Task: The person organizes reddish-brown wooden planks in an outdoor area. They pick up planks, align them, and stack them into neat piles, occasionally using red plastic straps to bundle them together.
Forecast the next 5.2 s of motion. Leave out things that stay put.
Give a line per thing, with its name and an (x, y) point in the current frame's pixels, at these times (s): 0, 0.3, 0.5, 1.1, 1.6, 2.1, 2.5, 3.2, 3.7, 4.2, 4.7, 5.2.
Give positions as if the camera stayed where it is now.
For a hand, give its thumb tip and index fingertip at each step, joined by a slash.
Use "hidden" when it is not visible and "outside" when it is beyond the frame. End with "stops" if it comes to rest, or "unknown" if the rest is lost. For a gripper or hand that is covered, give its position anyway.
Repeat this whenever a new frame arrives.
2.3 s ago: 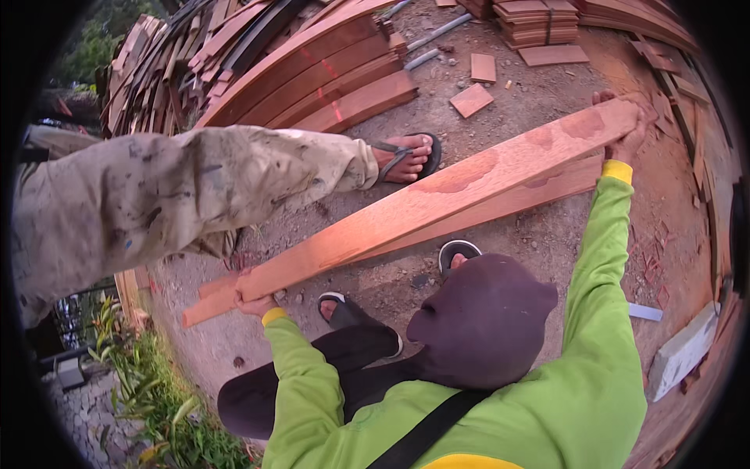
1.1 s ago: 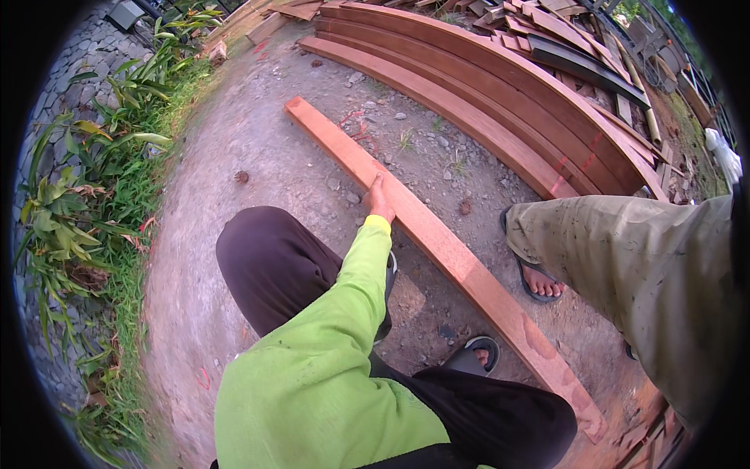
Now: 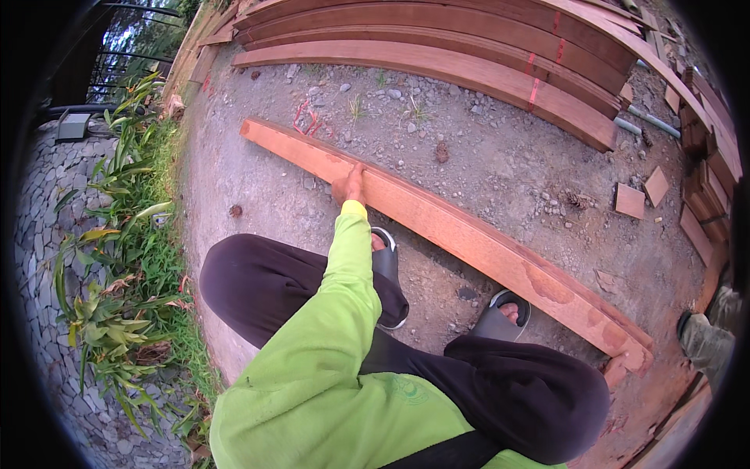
light reddish wooden plank: (422, 212) (430, 215) (435, 223) (444, 213) (466, 180) (457, 164) (457, 165) (486, 200) (485, 183) stops
strapped bundle of reddish-brown planks: (428, 63) (428, 63) (428, 63) (428, 63) (428, 63) (428, 63) (428, 63) (428, 63) (428, 63) (432, 69) (430, 70) (444, 80)
red plastic strap: (534, 91) (534, 91) (534, 91) (534, 91) (534, 91) (534, 91) (534, 91) (534, 91) (534, 91) (535, 97) (536, 103) (536, 109)
left hand: (360, 165)/(353, 179) (367, 161)/(355, 173) (362, 163)/(353, 174) (361, 141)/(355, 149) (403, 120)/(377, 134) (416, 122)/(373, 118) (437, 127)/(414, 105) (437, 119)/(417, 97) (435, 120)/(413, 100) (443, 123)/(420, 101) (488, 106)/(495, 66) (486, 113)/(504, 82)
right hand: (627, 350)/(616, 360) (606, 315)/(622, 314) (534, 309)/(555, 277) (547, 308)/(566, 270) (565, 293)/(587, 258) (582, 273)/(595, 238) (582, 269)/(594, 231) (573, 255)/(591, 227) (548, 123)/(554, 89) (538, 122)/(541, 83) (536, 113)/(537, 88) (523, 123)/(540, 92)

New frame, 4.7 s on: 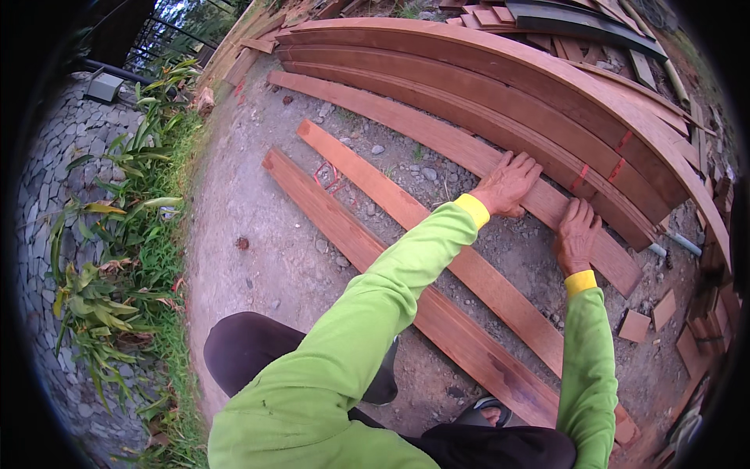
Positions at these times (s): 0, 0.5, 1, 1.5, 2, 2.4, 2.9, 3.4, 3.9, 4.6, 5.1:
strapped bundle of reddish-brown planks: (469, 152) (480, 166) (476, 166) (475, 167) (472, 165) (476, 167) (478, 172) (481, 174) (483, 178) (479, 170) (487, 172)
red plastic strap: (574, 221) (572, 227) (570, 223) (565, 228) (567, 227) (568, 226) (570, 225) (568, 229) (566, 234) (565, 238) (564, 241)
left hand: (521, 210)/(540, 168) (518, 219)/(543, 185) (515, 216)/(542, 184) (516, 217)/(542, 184) (515, 213)/(543, 181) (517, 215)/(543, 181) (516, 221)/(541, 186) (535, 238)/(557, 210) (534, 239)/(556, 214) (536, 229)/(557, 208) (536, 230)/(558, 208)
right hand: (568, 223)/(576, 198) (553, 239)/(579, 208) (559, 239)/(573, 220) (556, 245)/(575, 203) (552, 244)/(571, 213) (556, 245)/(573, 214) (557, 245)/(581, 219) (546, 244)/(568, 218) (553, 247)/(571, 224) (550, 247)/(569, 214) (555, 250)/(574, 217)

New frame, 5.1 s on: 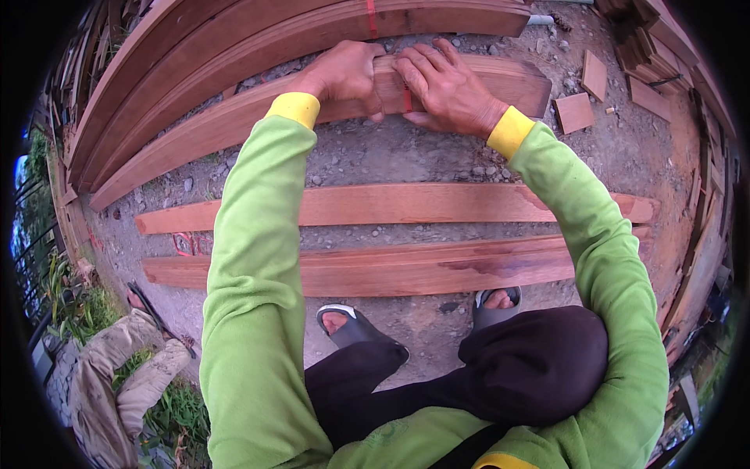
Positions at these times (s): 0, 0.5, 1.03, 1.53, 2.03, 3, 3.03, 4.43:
strapped bundle of reddish-brown planks: (281, 103) (279, 113) (282, 115) (288, 101) (258, 112) (322, 218) (325, 216) (348, 246)
red plastic strap: (407, 98) (401, 83) (403, 91) hidden hidden (450, 225) (450, 226) (448, 260)
left hand: (371, 111)/(378, 67) (377, 117)/(375, 71) (374, 120)/(375, 73) (375, 109)/(378, 61) (378, 109)/(368, 57) (283, 249)/(315, 165) (282, 248)/(313, 164) (294, 270)/(343, 199)
right hand: (411, 110)/(398, 63) (398, 105)/(398, 69) (422, 108)/(415, 56) (409, 98)/(390, 60) (412, 95)/(394, 59) (445, 263)/(455, 200) (443, 255)/(456, 198) (449, 262)/(466, 227)

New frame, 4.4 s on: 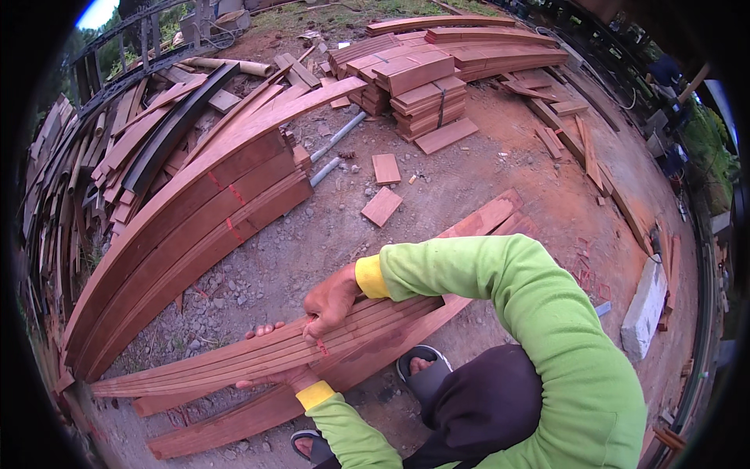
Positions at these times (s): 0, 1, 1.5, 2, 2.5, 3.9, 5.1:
strapped bundle of reddish-brown planks: (258, 358) (261, 339) (247, 314) (247, 314) (253, 321) (263, 330) (240, 339)
red plastic strap: (322, 346) hidden hidden hidden (317, 288) (321, 304) (334, 303)
left hand: (239, 387)/(249, 335) (229, 369)/(241, 326) (211, 338)/(227, 313) (219, 335)/(233, 308) (237, 349)/(247, 312) (240, 366)/(248, 315) (246, 357)/(256, 318)
right hand: (312, 341)/(331, 324) (326, 330)/(309, 300) (306, 293)/(293, 272) (326, 290)/(301, 268) (339, 303)/(315, 268) (338, 314)/(319, 282) (341, 315)/(323, 287)

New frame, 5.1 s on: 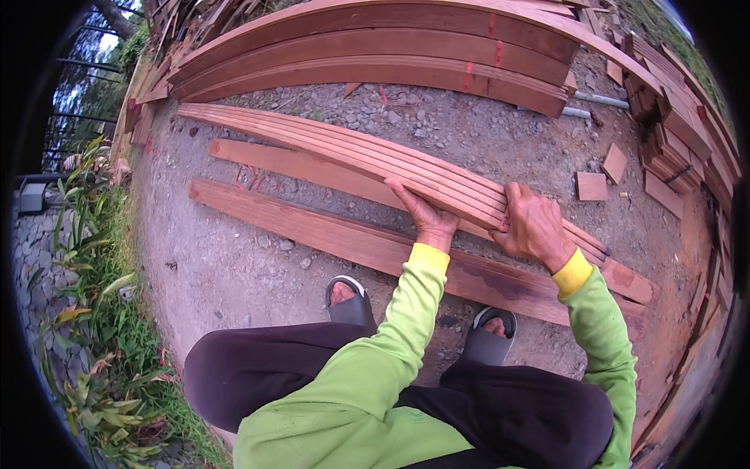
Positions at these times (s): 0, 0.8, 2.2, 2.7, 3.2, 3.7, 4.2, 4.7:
strapped bundle of reddish-brown planks: (393, 166) (389, 168) (533, 128) hidden hidden hidden hidden hidden
red plastic strap: (506, 218) (577, 229) hidden hidden hidden hidden hidden hidden
left hand: (382, 186)/(416, 162) (296, 158)/(337, 135) unknown
right hand: (501, 232)/(512, 196) (569, 239)/(578, 193) (552, 155)/(557, 109) unknown

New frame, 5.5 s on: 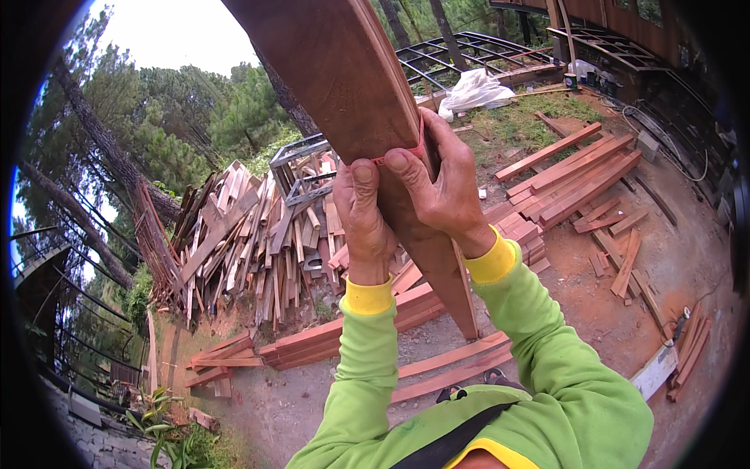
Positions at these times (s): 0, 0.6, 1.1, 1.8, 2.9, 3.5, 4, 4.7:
strapped bundle of reddish-brown planks: (398, 193) (402, 196) (398, 219) (432, 212) (524, 250) (495, 288) (447, 289) (378, 225)
red plastic strap: (381, 161) (378, 159) (390, 187) (418, 167) (553, 218) (517, 252) (446, 260) (362, 187)
left hand: (356, 169)/(376, 133) (331, 167)/(356, 133) (330, 197)/(353, 155) (393, 187)/(397, 143) (493, 203)/(478, 160) (459, 230)/(446, 211) (403, 277)/(398, 176) (383, 233)/(337, 176)
right hand: (384, 157)/(411, 111) (383, 153)/(406, 105) (405, 194)/(431, 122) (441, 167)/(446, 117) (598, 229)/(555, 186) (573, 270)/(534, 179) (476, 284)/(480, 165) (361, 200)/(401, 137)

